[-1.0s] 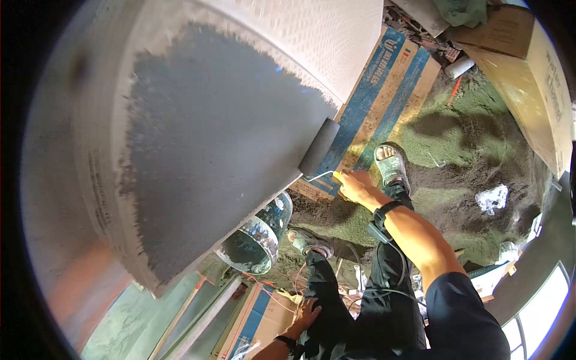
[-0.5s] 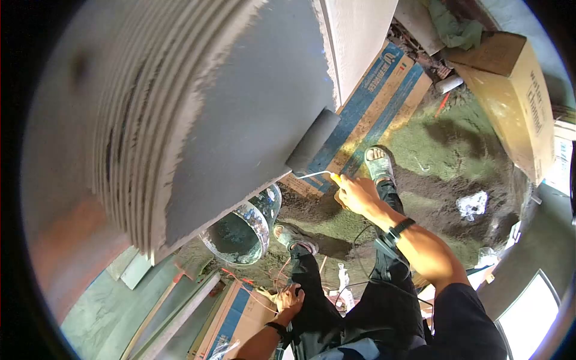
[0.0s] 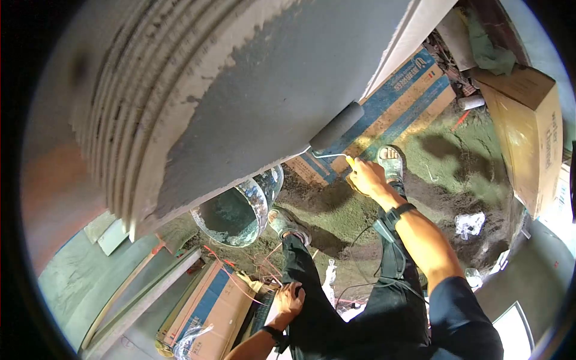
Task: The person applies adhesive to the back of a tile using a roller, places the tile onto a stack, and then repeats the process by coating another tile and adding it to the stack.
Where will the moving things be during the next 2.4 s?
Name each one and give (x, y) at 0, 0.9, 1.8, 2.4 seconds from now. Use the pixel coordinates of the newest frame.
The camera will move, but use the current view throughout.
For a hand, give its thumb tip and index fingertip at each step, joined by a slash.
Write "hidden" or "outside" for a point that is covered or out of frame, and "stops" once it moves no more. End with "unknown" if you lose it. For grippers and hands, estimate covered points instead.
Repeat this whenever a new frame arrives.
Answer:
paint roller with yellow handle: (337, 127) (328, 139) (321, 151) (199, 259)
left hand: (302, 290)/(298, 285) (294, 293)/(291, 288) (282, 294)/(280, 289) (277, 295)/(276, 290)
right hand: (353, 173)/(356, 165) (337, 175)/(341, 171) (328, 191)/(334, 187) (242, 298)/(248, 280)

